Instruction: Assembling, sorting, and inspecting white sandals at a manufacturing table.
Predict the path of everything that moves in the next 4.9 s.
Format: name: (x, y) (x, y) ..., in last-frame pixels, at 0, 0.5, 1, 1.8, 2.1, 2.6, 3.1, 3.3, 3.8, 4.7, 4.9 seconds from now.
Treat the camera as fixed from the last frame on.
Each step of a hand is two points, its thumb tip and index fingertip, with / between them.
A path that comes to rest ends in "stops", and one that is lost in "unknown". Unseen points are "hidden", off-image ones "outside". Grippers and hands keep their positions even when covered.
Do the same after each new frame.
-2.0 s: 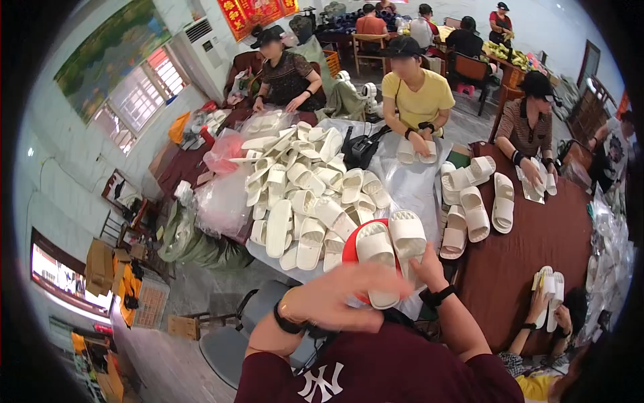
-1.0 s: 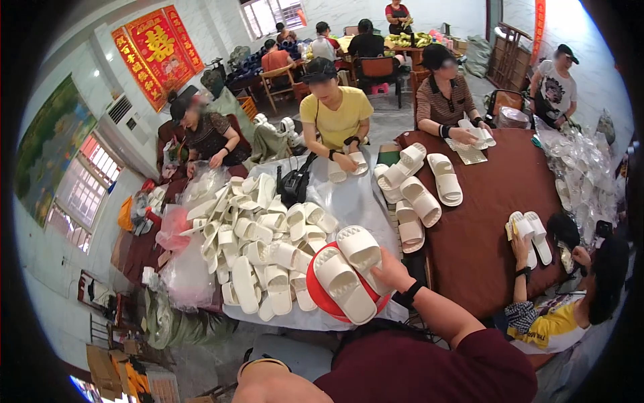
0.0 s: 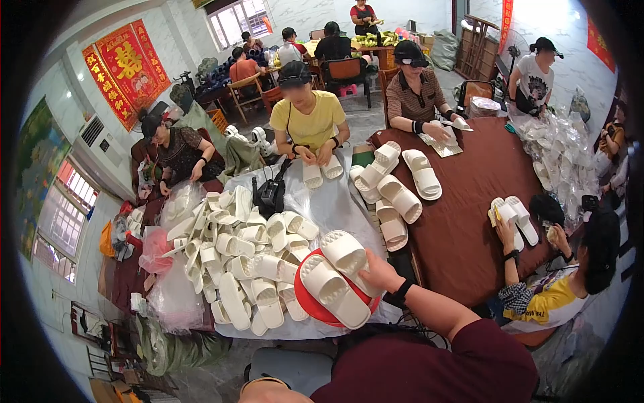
left hand: outside outside outside (348, 293)/(339, 277) (344, 291)/(340, 277) (348, 292)/(351, 281) (350, 286)/(346, 275) (351, 287)/(348, 275) (351, 288)/(348, 275) (355, 283)/(343, 266) (344, 276)/(347, 271)
right hand: (362, 272)/(365, 250) (360, 271)/(366, 251) (359, 272)/(364, 253) (367, 285)/(367, 263) (387, 254)/(388, 252) (384, 249)/(379, 241) (369, 248)/(366, 243) (369, 248)/(367, 244) (367, 258)/(367, 255) (380, 269)/(380, 267) (381, 274)/(380, 271)

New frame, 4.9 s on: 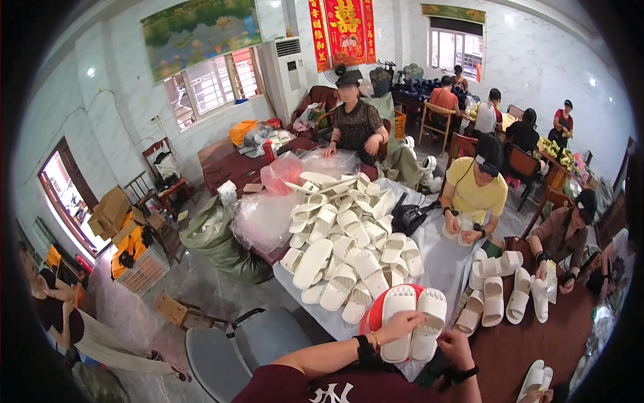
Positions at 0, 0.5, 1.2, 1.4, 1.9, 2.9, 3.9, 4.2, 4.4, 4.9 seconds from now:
left hand: (421, 320)/(425, 319) (419, 318)/(424, 324) (387, 351)/(376, 363) (382, 345)/(373, 358) (393, 338)/(385, 350) (377, 323)/(369, 329) (397, 339)/(404, 331) (403, 341)/(406, 323) (406, 341)/(407, 321) (409, 339)/(409, 320)
right hand: (440, 342)/(441, 339) (427, 338)/(424, 337) (410, 370)/(412, 371) (416, 362)/(418, 363) (422, 350)/(423, 350) (447, 302)/(447, 307) (441, 291)/(440, 291) (420, 296)/(420, 294) (417, 295)/(417, 294) (427, 286)/(426, 286)

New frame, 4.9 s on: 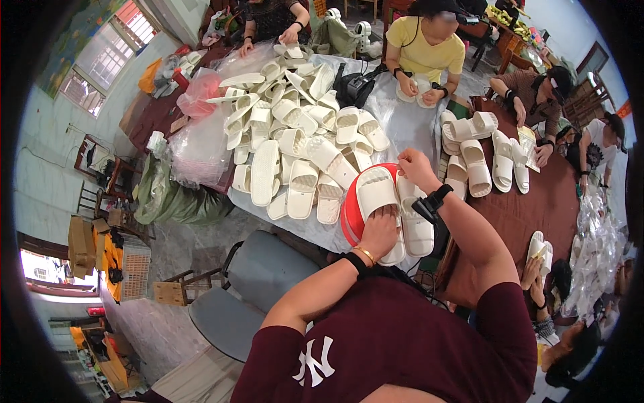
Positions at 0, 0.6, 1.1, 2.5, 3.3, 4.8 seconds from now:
left hand: (399, 229)/(392, 207) (399, 233)/(394, 214) (390, 243)/(394, 229) (382, 246)/(381, 238) (383, 238)/(381, 236) (391, 223)/(389, 221)
right hand: (401, 162)/(399, 162) (388, 190)/(386, 189) (395, 182)/(394, 181) unknown

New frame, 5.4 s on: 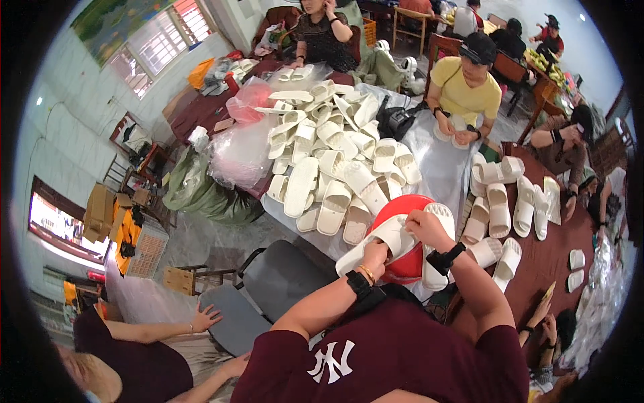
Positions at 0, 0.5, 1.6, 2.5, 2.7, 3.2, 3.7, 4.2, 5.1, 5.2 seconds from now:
white slide sandal: (377, 245) (377, 243) (381, 245) (385, 242) (384, 242) (382, 243) (390, 238) stops
left hand: (389, 241)/(393, 237) (399, 229)/(400, 221) (398, 224)/(402, 228) (402, 227)/(403, 224) (403, 228)/(404, 227) (404, 234)/(404, 231) (400, 231)/(402, 232) (417, 208)/(415, 200) (403, 219)/(404, 216) (403, 218)/(404, 216)
right hand: (411, 223)/(410, 223) (407, 220)/(407, 222) (407, 226)/(407, 223) (408, 226)/(408, 224) (407, 226)/(409, 224) (413, 224)/(416, 223) (423, 205)/(421, 202) (420, 204)/(419, 202) (417, 219)/(418, 217) (416, 219)/(417, 217)

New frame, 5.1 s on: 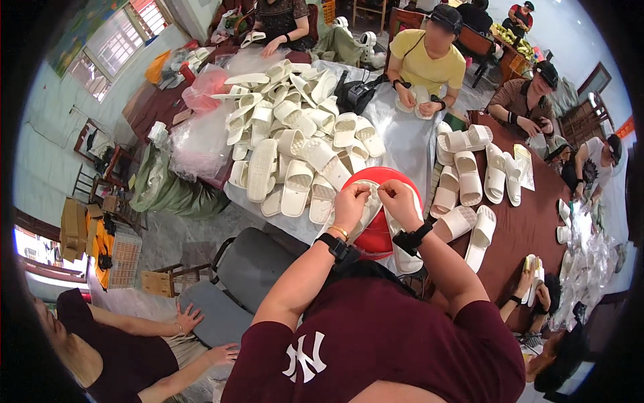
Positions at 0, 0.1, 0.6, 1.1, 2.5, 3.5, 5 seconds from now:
left hand: (367, 193)/(368, 190) (367, 193)/(367, 190) (365, 193)/(365, 190) (366, 193)/(366, 190) (366, 195)/(366, 192) (354, 217)/(354, 209) (362, 261)/(368, 257)

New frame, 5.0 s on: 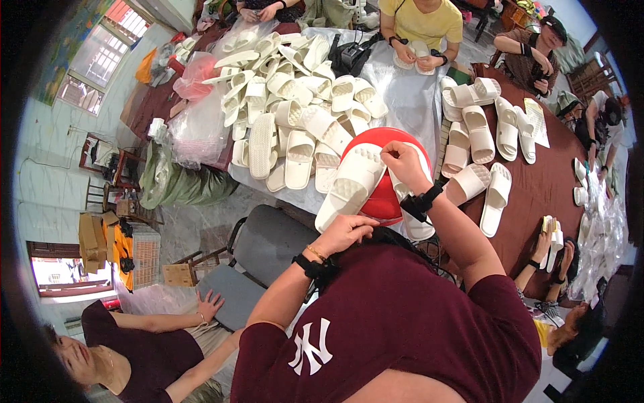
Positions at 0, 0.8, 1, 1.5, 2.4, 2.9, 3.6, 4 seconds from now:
left hand: (371, 231)/(377, 226) (326, 163)/(326, 173) (341, 175)/(341, 184) (360, 194)/(358, 181) (368, 181)/(379, 161) (357, 197)/(362, 190) (384, 153)/(379, 141) (380, 149)/(380, 146)

